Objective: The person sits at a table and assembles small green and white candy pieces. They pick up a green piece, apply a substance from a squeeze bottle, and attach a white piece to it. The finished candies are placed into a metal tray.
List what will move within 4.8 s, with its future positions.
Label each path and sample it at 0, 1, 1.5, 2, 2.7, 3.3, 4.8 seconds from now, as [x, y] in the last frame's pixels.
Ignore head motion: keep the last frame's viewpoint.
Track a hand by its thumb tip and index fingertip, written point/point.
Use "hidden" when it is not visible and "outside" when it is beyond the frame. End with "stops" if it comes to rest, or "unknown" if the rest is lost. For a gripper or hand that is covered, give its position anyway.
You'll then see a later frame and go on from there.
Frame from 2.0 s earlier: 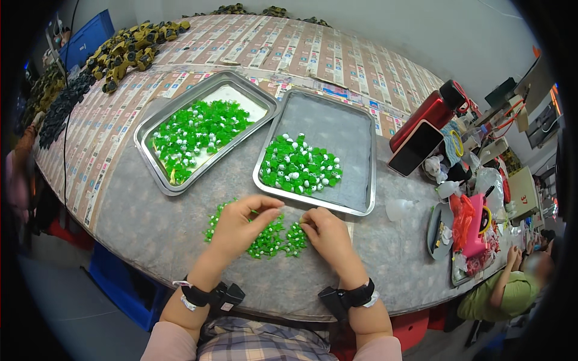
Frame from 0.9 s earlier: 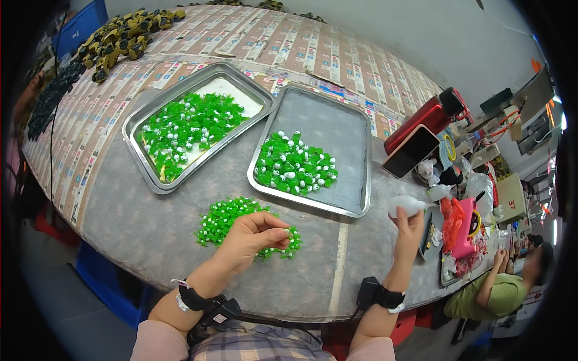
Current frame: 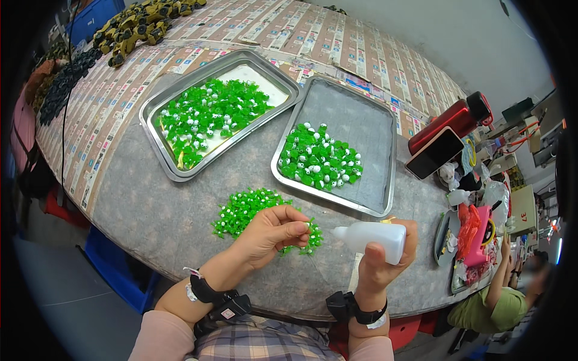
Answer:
translucent squeeze bottle: [372, 240] [380, 240] [417, 223] [411, 215] stops
round white and green piece: hidden hidden hidden hidden [342, 185] [321, 231] [320, 225]
right hand: [365, 249]/[385, 228] [381, 248]/[390, 229] [422, 227]/[427, 214] [430, 211]/[446, 203] [341, 192]/[346, 180] [318, 240]/[323, 224] [323, 231]/[327, 218]

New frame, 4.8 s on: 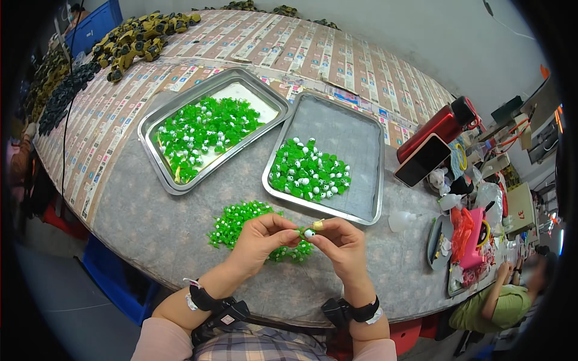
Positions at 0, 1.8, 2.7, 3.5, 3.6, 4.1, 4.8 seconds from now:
translucent squeeze bottle: [400, 221] [400, 221] [407, 218] [355, 243] [358, 243] [369, 243] [404, 214]
small green piece: hidden [305, 237] [301, 232] [298, 232] [298, 232] [298, 230] [295, 227]
right hand: [312, 239]/[316, 227] [314, 243]/[318, 239] [400, 229]/[411, 211] [343, 250]/[365, 230] [350, 250]/[369, 230] [370, 251]/[381, 232] [402, 222]/[410, 212]

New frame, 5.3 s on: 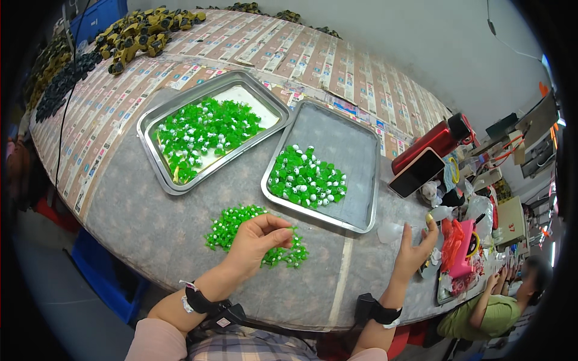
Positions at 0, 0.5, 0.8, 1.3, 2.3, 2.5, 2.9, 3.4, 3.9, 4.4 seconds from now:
small green piece: [293, 228] [295, 226] [305, 246] [303, 242] [300, 236] [300, 239] [301, 243] [288, 222] hidden hidden
round white and green piece: hidden [318, 198] [314, 236] [309, 247] [308, 239] [306, 240] [304, 242] [292, 218] hidden hidden
left hand: [287, 231]/[287, 228] [288, 229]/[288, 226] [297, 246]/[298, 243] [294, 241]/[297, 238] [291, 236]/[292, 233] [293, 240]/[294, 236] [295, 246]/[295, 240] [276, 218]/[278, 217] [269, 204]/[277, 196] [294, 238]/[297, 235]
right hand: [409, 226]/[424, 219] [317, 206]/[323, 193] [315, 241]/[315, 230] [303, 252]/[313, 242] [312, 244]/[314, 233] [310, 244]/[313, 234] [309, 244]/[304, 232] [312, 236]/[308, 228] [303, 239]/[307, 235] [334, 234]/[341, 228]

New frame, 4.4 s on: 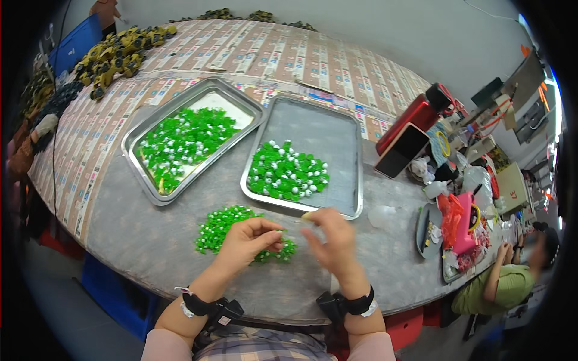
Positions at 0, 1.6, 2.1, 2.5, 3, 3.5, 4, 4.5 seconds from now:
translucent squeeze bottle: [381, 217] [333, 238] [339, 233] [342, 238] [394, 198] [386, 216] stops
small green piece: [283, 234] [281, 229] [281, 229] [282, 231] [280, 229] [277, 224] [279, 224] [273, 222]
left hand: [277, 233]/[281, 229] [273, 231]/[274, 229] [273, 230]/[274, 231] [275, 232]/[275, 227] [273, 231]/[273, 226] stops
right hand: [317, 224]/[322, 217] [319, 244]/[343, 224] [328, 239]/[349, 223] [335, 241]/[349, 227] [391, 204]/[394, 199] [407, 201]/[424, 191] [291, 188]/[286, 183] [313, 239]/[309, 229]

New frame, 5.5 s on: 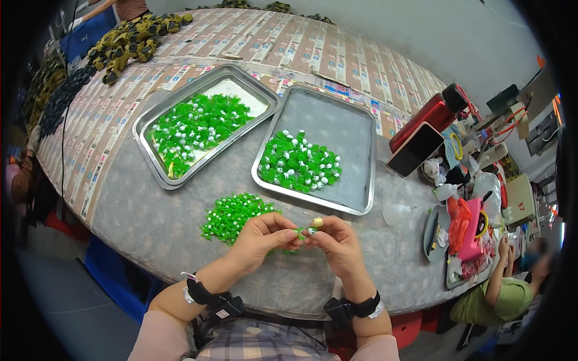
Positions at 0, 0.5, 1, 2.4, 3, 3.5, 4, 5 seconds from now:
translucent squeeze bottle: [396, 214] [396, 214] [396, 214] [396, 214] [396, 214] [394, 226] [357, 240] [363, 238]
right hand: [317, 234]/[314, 223] [315, 238]/[318, 227] [309, 241]/[311, 230] [308, 242]/[309, 237] [392, 217]/[412, 205] [394, 241]/[411, 212] [346, 255]/[371, 221] [367, 250]/[376, 227]

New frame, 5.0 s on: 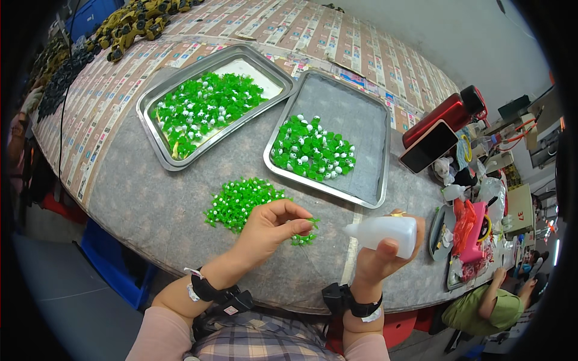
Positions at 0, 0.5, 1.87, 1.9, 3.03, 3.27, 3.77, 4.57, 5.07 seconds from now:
translucent squeeze bottle: [385, 234] [394, 234] hidden hidden [406, 217] [406, 217] [406, 217] [411, 211] [414, 209]
small green piece: [314, 221] [314, 222] [310, 217] [310, 217] [309, 218] [311, 223] [242, 145] hidden hidden
round white and green piece: hidden hidden [344, 182] [339, 190] [315, 219] [316, 221] [244, 140] hidden hidden
small green piece: hidden hidden hidden hidden hidden hidden hidden [315, 218] [326, 239]
left hand: [306, 225]/[308, 219] [306, 223]/[306, 216] [303, 219]/[306, 215] [302, 219]/[306, 216] [303, 221]/[304, 217] [307, 227]/[305, 220] [237, 154]/[244, 148] [308, 220]/[317, 214] [320, 238]/[330, 230]
right hand: [392, 247]/[395, 222] [402, 240]/[405, 218] [346, 188]/[348, 177] [342, 196]/[343, 183] [320, 224]/[319, 210] [321, 224]/[316, 210] [317, 223]/[321, 215] [390, 213]/[394, 210] [403, 208]/[414, 199]

